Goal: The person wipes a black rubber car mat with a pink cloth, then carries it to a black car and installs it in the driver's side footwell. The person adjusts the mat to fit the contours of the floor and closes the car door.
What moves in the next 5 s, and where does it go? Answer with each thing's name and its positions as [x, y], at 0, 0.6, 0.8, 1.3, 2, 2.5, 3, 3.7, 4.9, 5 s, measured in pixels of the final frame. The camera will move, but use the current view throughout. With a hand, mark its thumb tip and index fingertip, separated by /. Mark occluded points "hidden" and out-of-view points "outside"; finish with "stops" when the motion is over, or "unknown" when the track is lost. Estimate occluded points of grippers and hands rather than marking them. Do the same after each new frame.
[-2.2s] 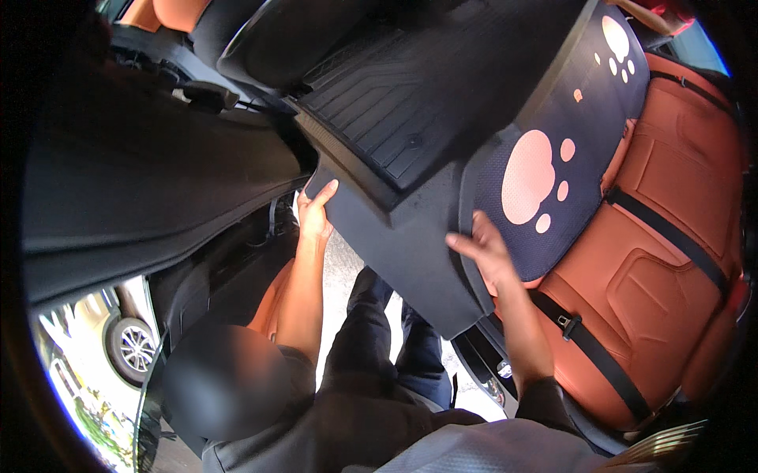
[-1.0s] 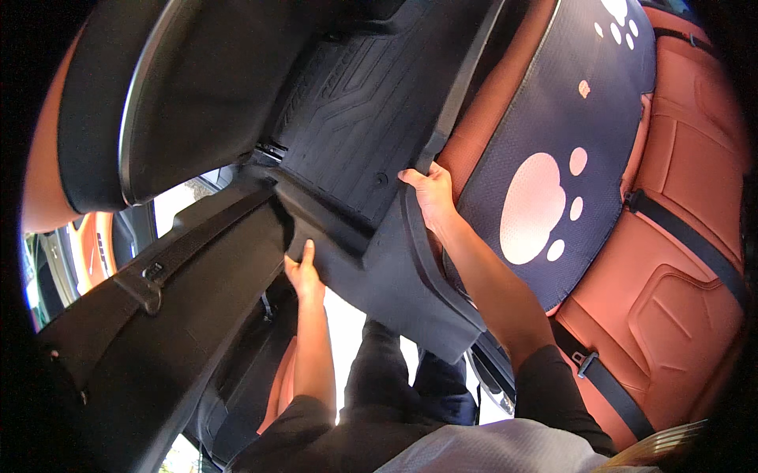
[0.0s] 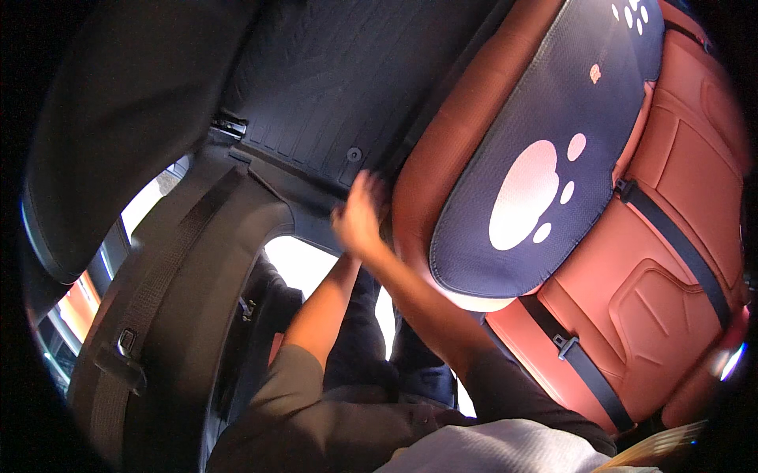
black rubber car floor mat: [349, 77] [338, 97] [340, 95] [347, 83] [370, 59] [394, 29] [394, 31] [397, 37] [356, 184] [354, 186]
left hand: [377, 213]/[369, 197] [411, 148]/[399, 130] [409, 151]/[392, 133] [432, 128]/[420, 107] [428, 110]/[429, 105] [475, 38]/[455, 25] [495, 43]/[489, 15] [474, 68]/[472, 51] [403, 206]/[390, 184] [403, 207]/[390, 185]
right hand: [335, 211]/[367, 175] [480, 38]/[481, 18] [474, 41]/[480, 24] [455, 93]/[463, 92] [484, 31]/[490, 25] [475, 31]/[484, 14] [473, 35]/[483, 20] [476, 35]/[484, 22] [392, 304]/[390, 292] [416, 303]/[429, 292]

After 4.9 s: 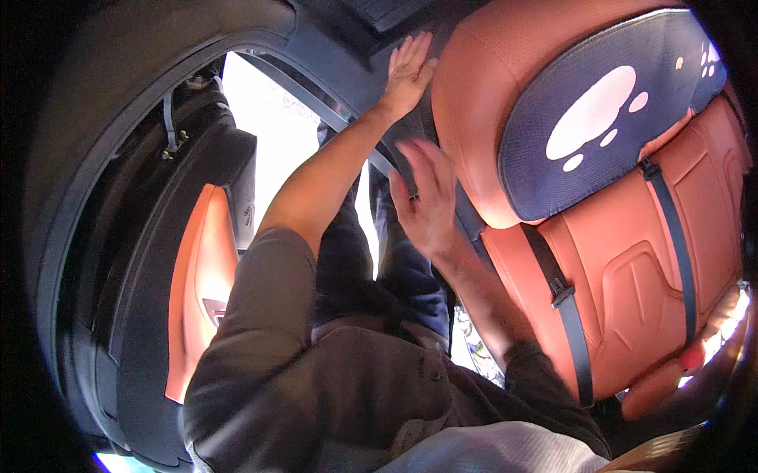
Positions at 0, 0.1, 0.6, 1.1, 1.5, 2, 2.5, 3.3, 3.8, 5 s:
black rubber car floor mat: [385, 18] [383, 18] [387, 15] [389, 10] [375, 10] [391, 10] [379, 18] outside outside outside
left hand: [435, 64]/[427, 35] [435, 65]/[428, 34] [433, 63]/[429, 35] [419, 107]/[398, 72] [385, 110]/[386, 105] [361, 103]/[348, 108] [392, 114]/[375, 120] [415, 50]/[412, 35] [464, 7]/[462, 6] outside
right hand: [398, 174]/[406, 153] [423, 186]/[445, 175] [413, 154]/[407, 154] [418, 158]/[417, 160] [438, 162]/[435, 155] [422, 146]/[418, 140] [429, 166]/[433, 171] [496, 150]/[507, 131] outside unknown

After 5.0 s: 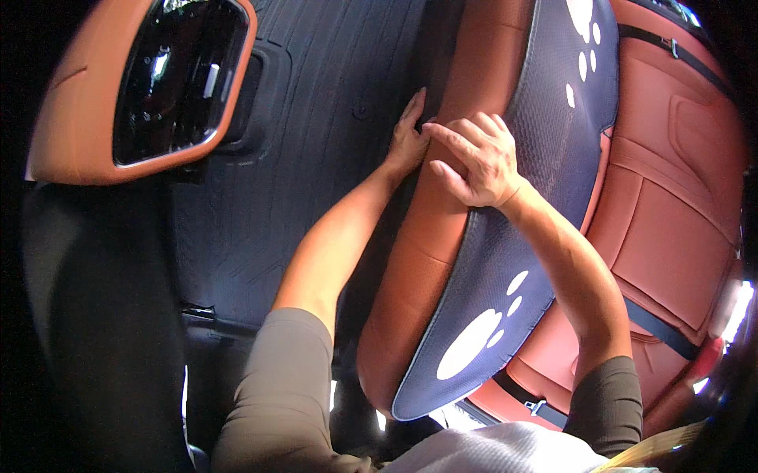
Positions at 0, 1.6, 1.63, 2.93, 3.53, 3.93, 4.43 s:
black rubber car floor mat: [314, 160] [333, 85] [327, 83] [286, 268] [283, 360] [283, 334] [281, 336]
left hand: [433, 122]/[423, 91] [432, 28]/[426, 21] [425, 31]/[416, 23] [392, 236]/[390, 213] [365, 353]/[362, 331] [371, 346]/[367, 324] [373, 346]/[363, 329]
right hand: [435, 165]/[432, 129] [432, 172]/[433, 128] [432, 172]/[432, 127] [442, 128]/[448, 110] [389, 239]/[395, 223] [372, 289]/[392, 265] [365, 299]/[381, 288]

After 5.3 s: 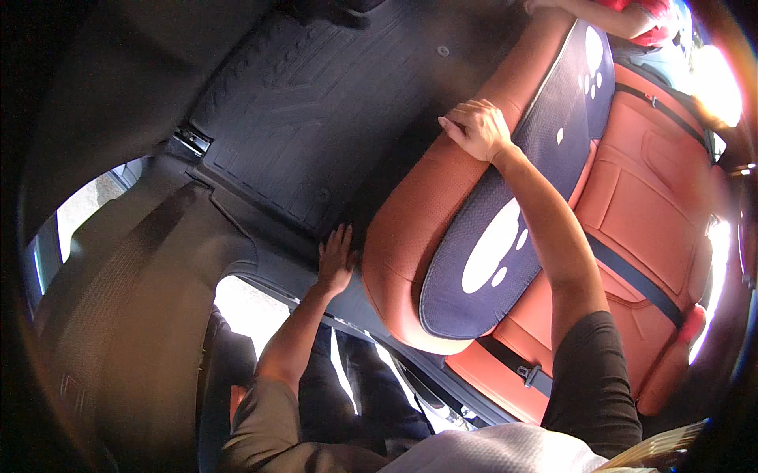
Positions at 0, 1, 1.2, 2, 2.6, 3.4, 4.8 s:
black rubber car floor mat: [343, 106] [379, 86] [379, 86] [352, 99] [365, 81] [361, 83] [333, 185]
left hand: [355, 248]/[346, 225] [349, 209]/[341, 201] [440, 79]/[430, 32] [377, 191]/[379, 187] [437, 119]/[441, 110] [476, 95]/[475, 81] [343, 258]/[325, 237]
right hand: [443, 122]/[451, 123] [435, 121]/[449, 126] [433, 120]/[447, 126] [440, 118]/[454, 124] [439, 126]/[445, 125] [438, 133]/[442, 129] [419, 166]/[415, 150]

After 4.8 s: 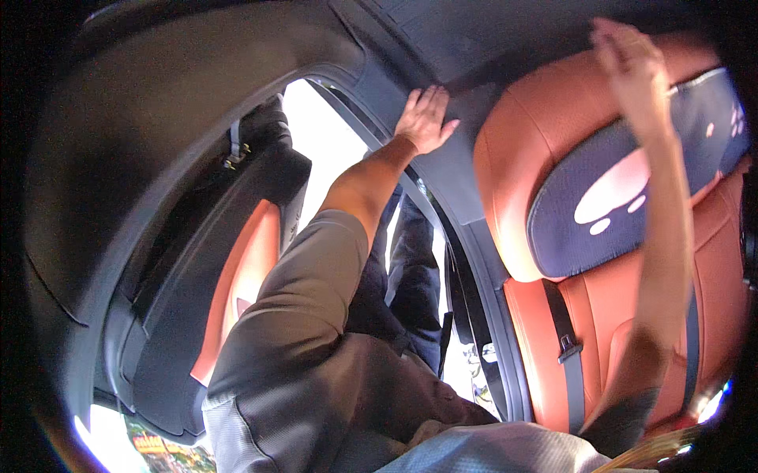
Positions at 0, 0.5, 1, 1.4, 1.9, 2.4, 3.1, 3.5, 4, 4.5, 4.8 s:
black rubber car floor mat: [486, 30] [450, 74] outside [498, 5] outside outside outside outside outside stops
left hand: [455, 120]/[445, 91] [456, 127]/[446, 90] [427, 185]/[435, 154] [460, 130]/[462, 112] [481, 148]/[472, 97] [470, 150]/[465, 105] [463, 144]/[462, 104] [462, 141]/[455, 95] [476, 121]/[490, 86] [477, 111]/[491, 92] [490, 77]/[494, 73]
right hand: [599, 48]/[598, 32] [440, 225]/[461, 201] [444, 235]/[457, 215] [518, 180]/[519, 155] [546, 54]/[558, 40] [531, 56]/[544, 48] [528, 53]/[543, 48] [532, 52]/[546, 49] [531, 53]/[545, 51] [574, 52]/[581, 51] [685, 40]/[685, 40]

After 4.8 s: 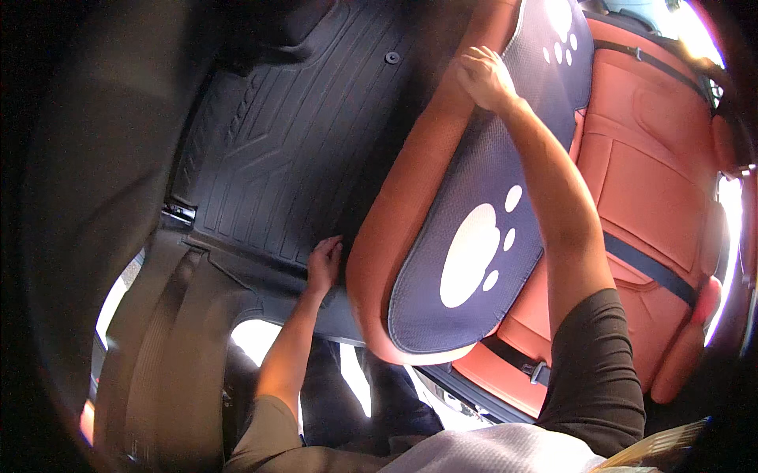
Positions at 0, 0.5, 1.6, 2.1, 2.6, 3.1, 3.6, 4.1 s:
black rubber car floor mat: [308, 136] [329, 95] [311, 127] [292, 152] stops
left hand: [338, 246]/[340, 237] [419, 89]/[418, 86] [343, 245]/[346, 245] [321, 325]/[320, 320] [317, 381]/[316, 379] [325, 409]/[333, 405] [337, 427]/[346, 425] [332, 430]/[331, 424]
right hand: [456, 69]/[458, 67] [448, 79]/[450, 70] [438, 84]/[448, 78] [461, 78]/[456, 76] [452, 44]/[455, 41] [468, 95]/[465, 85] [455, 272]/[443, 255] [374, 403]/[367, 397]

